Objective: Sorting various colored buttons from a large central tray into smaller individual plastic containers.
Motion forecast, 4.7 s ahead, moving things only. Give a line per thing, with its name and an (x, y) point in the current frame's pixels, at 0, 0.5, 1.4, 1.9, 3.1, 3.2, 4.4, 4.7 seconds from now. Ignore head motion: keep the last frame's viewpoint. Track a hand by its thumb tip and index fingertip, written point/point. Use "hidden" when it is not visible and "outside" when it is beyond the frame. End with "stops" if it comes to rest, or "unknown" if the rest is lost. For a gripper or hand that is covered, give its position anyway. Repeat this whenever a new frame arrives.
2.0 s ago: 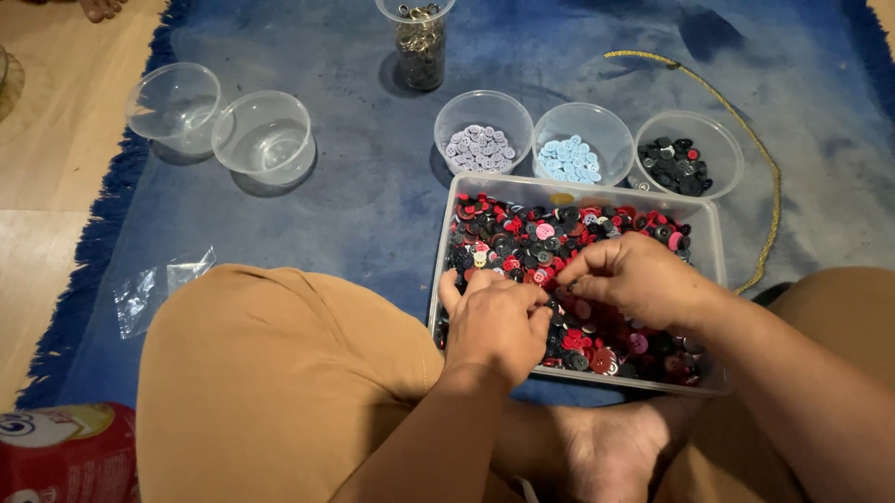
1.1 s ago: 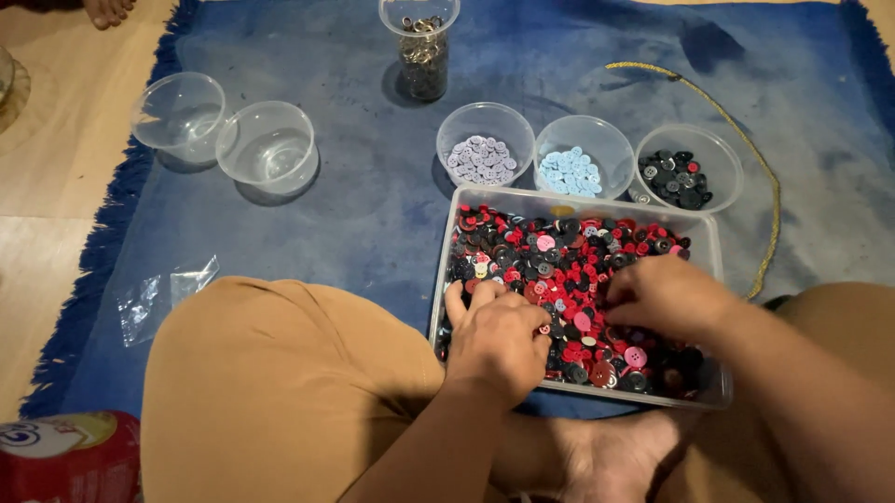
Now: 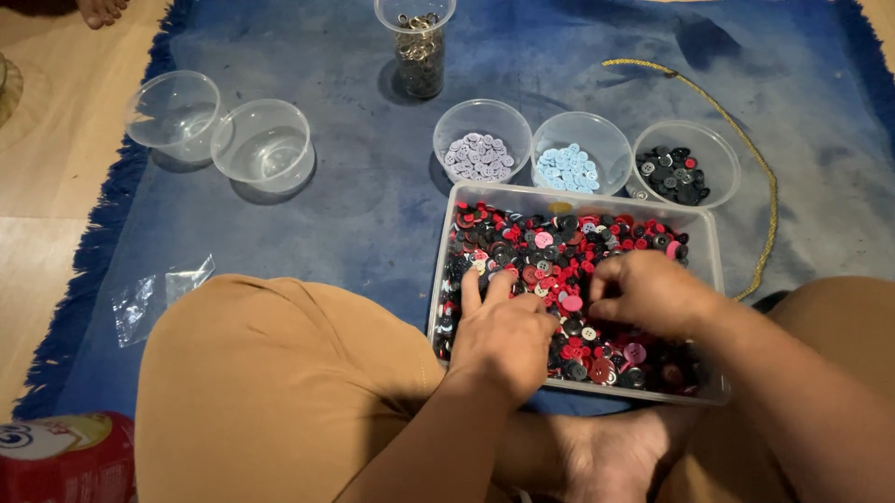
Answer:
left hand: (543, 334)/(550, 333) (538, 310)/(541, 306) (538, 315)/(538, 315) (527, 308)/(538, 297) (532, 310)/(537, 289) (537, 311)/(543, 296) (571, 335)/(560, 339) (546, 314)/(558, 310)
right hand: (597, 316)/(598, 307) (720, 173)/(711, 173) (704, 171)/(705, 146) (531, 297)/(518, 286) (634, 230)/(625, 222) (672, 192)/(671, 197) (682, 205)/(681, 193) (610, 269)/(598, 259)

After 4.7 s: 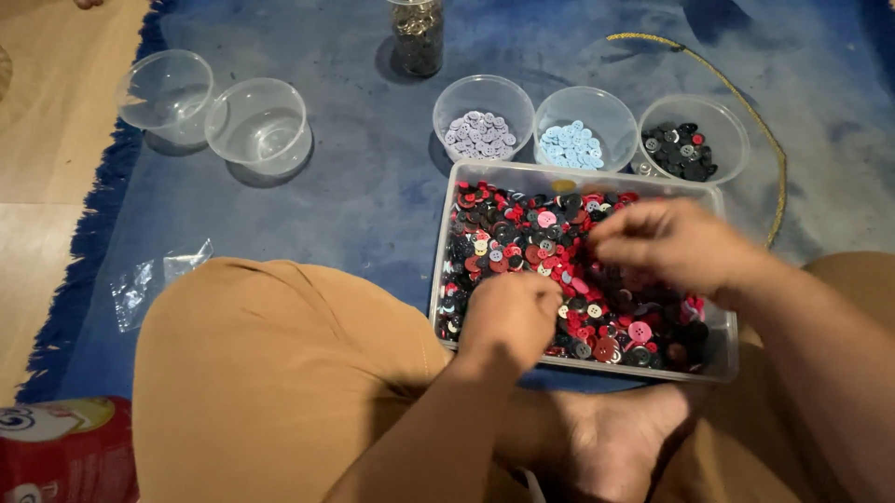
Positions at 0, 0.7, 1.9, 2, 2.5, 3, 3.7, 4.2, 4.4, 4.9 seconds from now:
left hand: (544, 301)/(556, 297) (538, 292)/(542, 278) (541, 298)/(532, 268) (534, 301)/(537, 274) (538, 320)/(549, 312) (562, 314)/(554, 307) (544, 310)/(550, 331) (538, 318)/(543, 316) (534, 323)/(538, 309) (563, 325)/(560, 323)
right hand: (608, 255)/(596, 245) (567, 294)/(555, 280) (715, 161)/(716, 148) (709, 173)/(707, 158) (609, 346)/(606, 326) (579, 315)/(571, 316) (577, 311)/(568, 303) (705, 168)/(712, 149) (631, 253)/(628, 247) (594, 331)/(586, 324)

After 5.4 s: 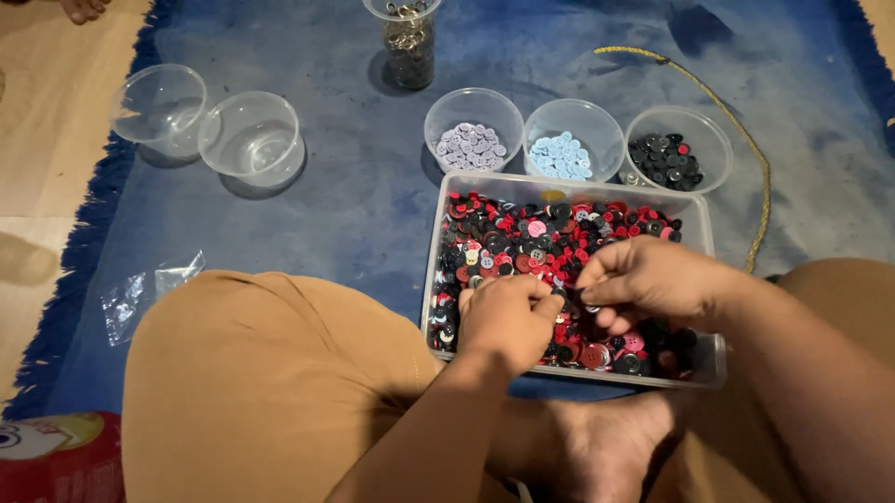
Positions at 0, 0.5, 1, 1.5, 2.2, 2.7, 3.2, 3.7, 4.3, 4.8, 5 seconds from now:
left hand: (555, 300)/(551, 305) (547, 300)/(553, 315) (551, 309)/(544, 318) (542, 318)/(547, 317) (541, 315)/(546, 316) (541, 317)/(539, 313) (523, 306)/(518, 266) (527, 310)/(534, 308) (534, 313)/(537, 316) (540, 299)/(545, 302) (546, 292)/(558, 294)
right hand: (586, 298)/(584, 297) (560, 313)/(563, 302) (681, 180)/(682, 174) (596, 316)/(603, 301) (586, 311)/(585, 308) (701, 192)/(700, 186) (576, 340)/(530, 284) (617, 286)/(607, 282) (593, 311)/(590, 309) (579, 320)/(577, 313) (588, 306)/(589, 310)

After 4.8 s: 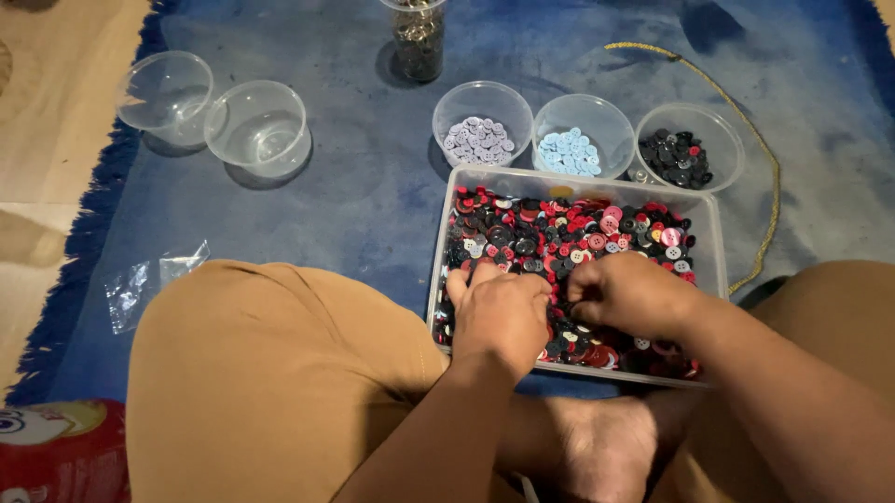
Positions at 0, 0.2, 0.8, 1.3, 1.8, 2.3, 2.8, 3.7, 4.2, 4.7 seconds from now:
left hand: (543, 295)/(547, 299) (549, 289)/(561, 290) (558, 282)/(561, 292) (556, 314)/(566, 317) (544, 297)/(549, 305) (556, 284)/(565, 289) (528, 311)/(540, 300) (545, 311)/(549, 315) (554, 302)/(549, 310) (589, 280)/(592, 289)
right hand: (581, 317)/(579, 310) (590, 303)/(592, 307) (606, 263)/(621, 275) (589, 310)/(594, 312) (587, 309)/(583, 310) (573, 291)/(575, 294) (709, 158)/(710, 160) (578, 352)/(572, 344) (609, 301)/(603, 301) (624, 265)/(608, 261)

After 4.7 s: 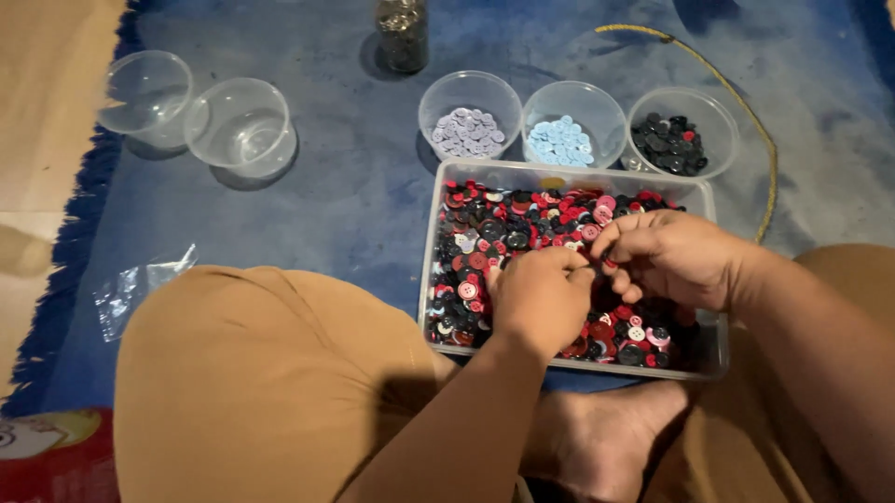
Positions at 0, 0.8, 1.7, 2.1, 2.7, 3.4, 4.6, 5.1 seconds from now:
left hand: (582, 274)/(585, 283) (579, 271)/(565, 266) (559, 264)/(566, 272) (560, 265)/(575, 284) (573, 300)/(575, 299) (563, 282)/(570, 299) (580, 334)/(580, 327) (534, 309)/(545, 308)
right hand: (619, 257)/(602, 253) (598, 259)/(572, 255) (586, 258)/(565, 265) (568, 283)/(563, 272) (698, 163)/(696, 147) (611, 282)/(609, 284) (694, 176)/(686, 164) (619, 305)/(606, 304)

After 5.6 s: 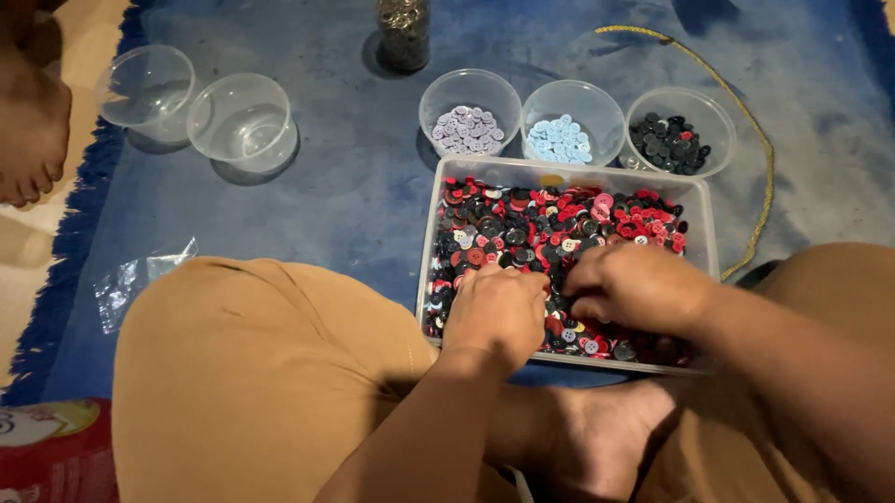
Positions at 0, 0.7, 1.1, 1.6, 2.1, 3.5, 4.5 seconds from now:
left hand: (537, 295)/(540, 300) (551, 298)/(558, 304) (557, 297)/(552, 303) (565, 300)/(551, 309) (560, 293)/(558, 308) (526, 303)/(534, 307) (559, 272)/(573, 289)
right hand: (581, 311)/(576, 304) (589, 310)/(587, 302) (585, 315)/(585, 310) (586, 306)/(587, 301) (574, 299)/(573, 296) (577, 297)/(572, 288) (568, 289)/(571, 271)

